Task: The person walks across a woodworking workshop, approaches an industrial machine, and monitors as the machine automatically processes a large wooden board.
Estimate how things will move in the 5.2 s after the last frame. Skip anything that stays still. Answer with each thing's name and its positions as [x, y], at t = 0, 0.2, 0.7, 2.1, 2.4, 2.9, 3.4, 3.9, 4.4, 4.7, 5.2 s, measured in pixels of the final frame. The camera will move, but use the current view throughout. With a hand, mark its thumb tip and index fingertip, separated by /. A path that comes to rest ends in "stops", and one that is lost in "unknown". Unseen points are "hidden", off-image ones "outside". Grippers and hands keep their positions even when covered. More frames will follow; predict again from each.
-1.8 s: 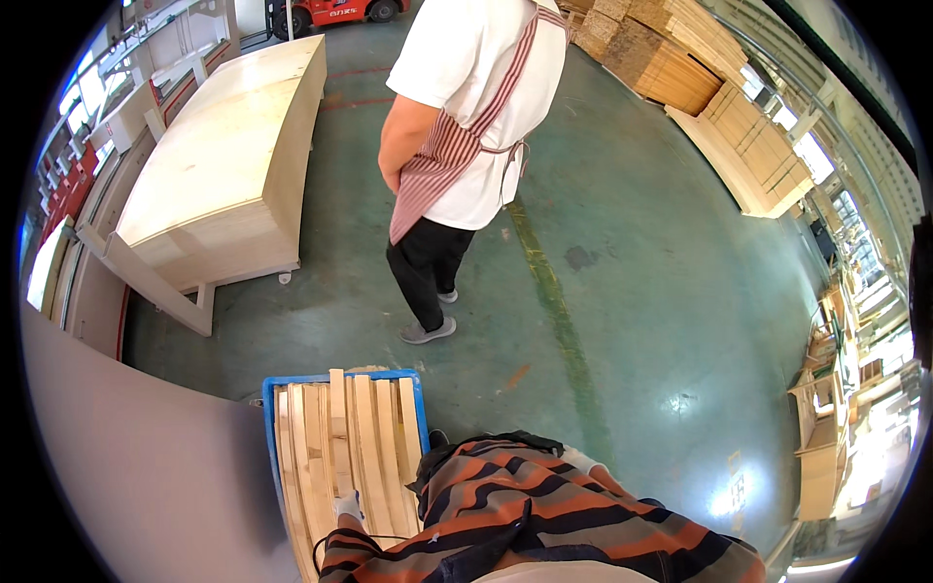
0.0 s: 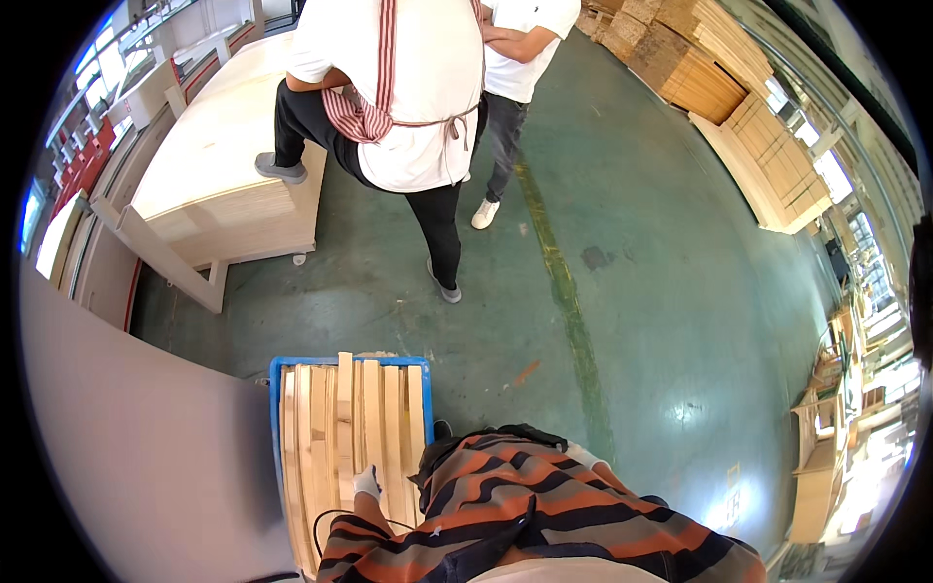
left hand: [373, 465]/[377, 470] [393, 457]/[396, 462] [419, 470]/[421, 475] outside outside outside outside outside outside outside unknown
right hand: [556, 461]/[556, 452] [558, 452]/[560, 446] [561, 426]/[564, 423] [555, 507]/[557, 489] [516, 556]/[513, 537] outside/[471, 577] outside outside outside unknown

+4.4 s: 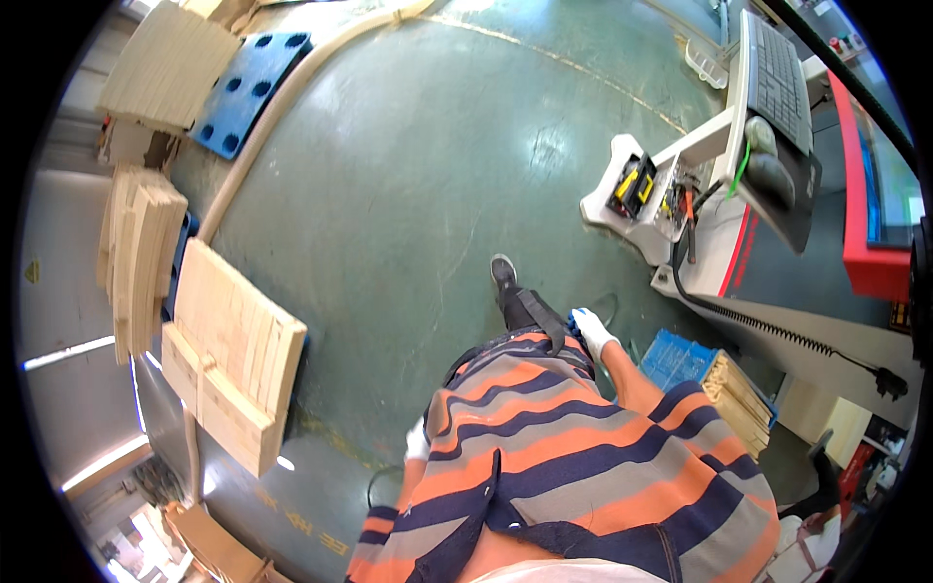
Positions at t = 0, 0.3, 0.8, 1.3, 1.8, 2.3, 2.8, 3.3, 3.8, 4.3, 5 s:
left hand: [420, 400]/[425, 408] [395, 330]/[402, 336] [367, 126]/[367, 133] [392, 38]/[391, 45] [393, 44]/[394, 48] outside outside outside outside outside outside
right hand: [572, 311]/[571, 313] [527, 162]/[536, 167] [561, 156]/[567, 174] [539, 91]/[542, 108] outside outside outside outside outside outside outside

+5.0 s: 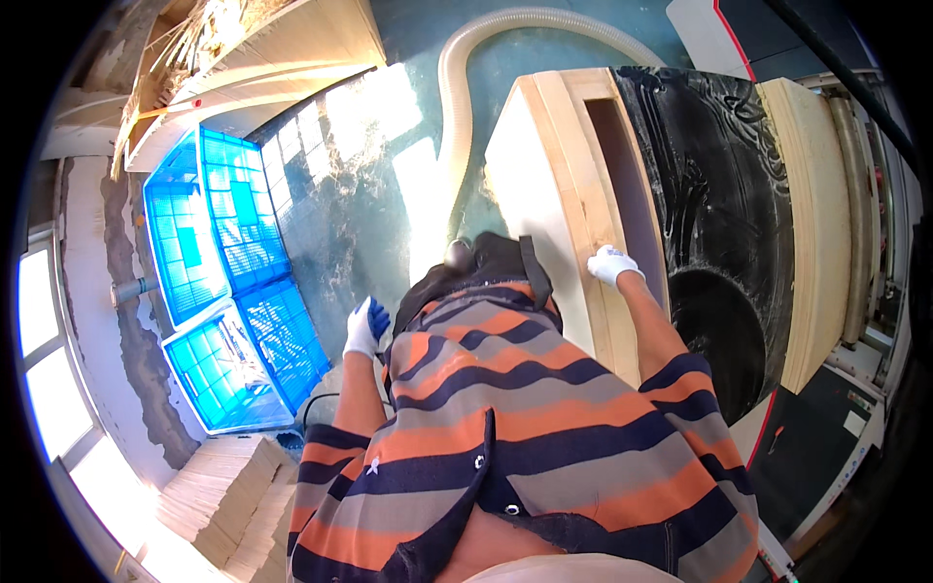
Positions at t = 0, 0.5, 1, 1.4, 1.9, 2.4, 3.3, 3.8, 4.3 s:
left hand: [370, 299]/[374, 302] [335, 248]/[343, 250] [292, 155]/[294, 158] [315, 38]/[317, 42] [336, 11]/[336, 17] outside outside outside outside
right hand: [595, 260]/[602, 253] [539, 135]/[557, 138] [383, 18]/[396, 22] outside/[453, 1] outside outside outside outside outside

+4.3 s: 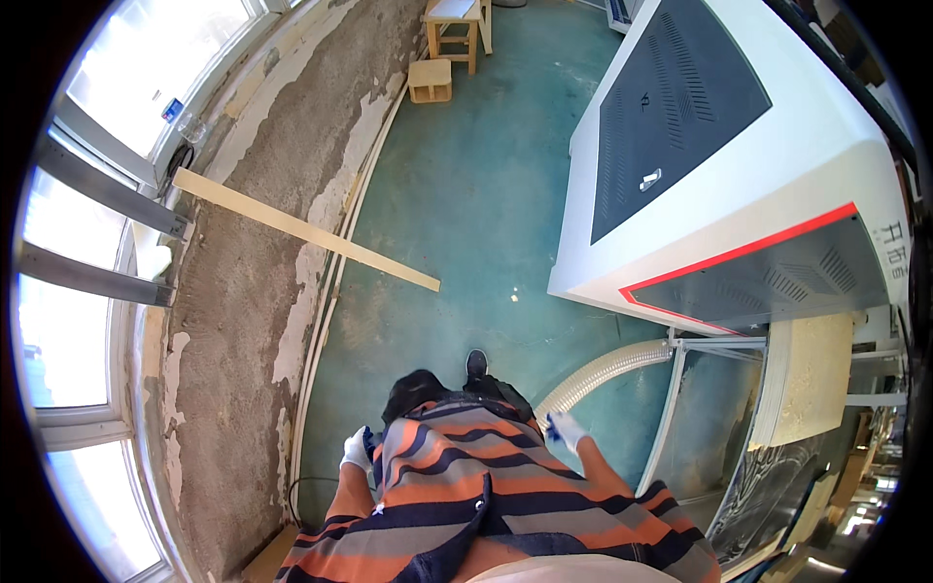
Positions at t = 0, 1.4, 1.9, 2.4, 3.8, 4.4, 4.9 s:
left hand: [369, 429]/[371, 429] [424, 162]/[419, 165] [453, 74]/[454, 79] [506, 27]/[505, 29] [564, 13]/[562, 15] [603, 9]/[601, 10] [589, 7]/[587, 7]
right hand: [551, 412]/[548, 420] [563, 167]/[563, 175] [569, 50]/[568, 59] [570, 76]/[570, 88] [601, 48]/[600, 57] [582, 37]/[582, 39] [579, 46]/[583, 50]

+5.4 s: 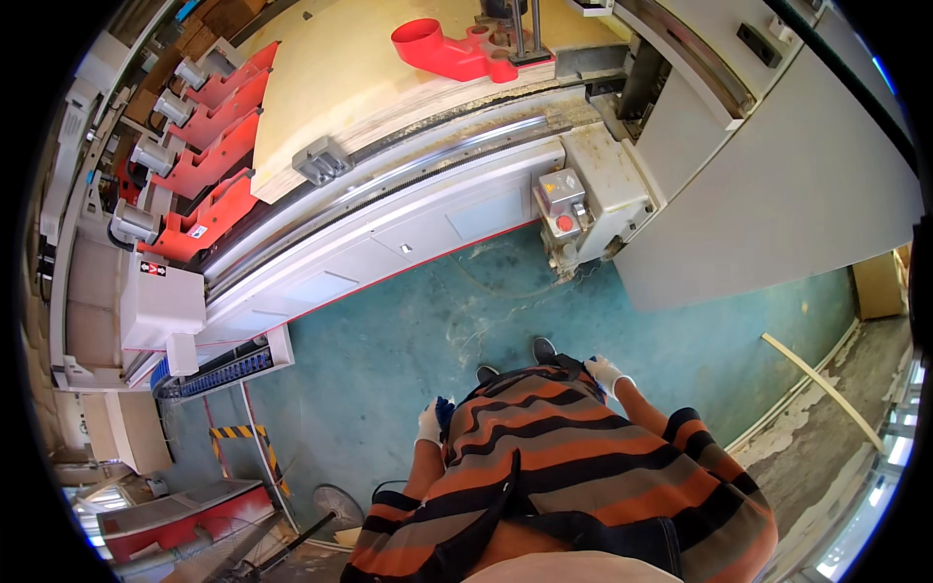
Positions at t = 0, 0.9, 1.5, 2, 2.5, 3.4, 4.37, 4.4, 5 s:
left hand: [444, 403]/[448, 405] [432, 399]/[435, 402] [426, 401]/[429, 402] [397, 406]/[401, 409] [374, 409]/[382, 410] [300, 328]/[303, 332] [320, 336]/[323, 339] [322, 337]/[325, 338] [326, 319]/[330, 320]
right hand: [591, 372]/[587, 369] [573, 364]/[571, 359] [565, 361]/[564, 360] [524, 366]/[526, 362] [476, 325]/[488, 326] [423, 336]/[427, 333] [423, 334]/[422, 329] [423, 333]/[421, 329] [422, 332]/[437, 335]

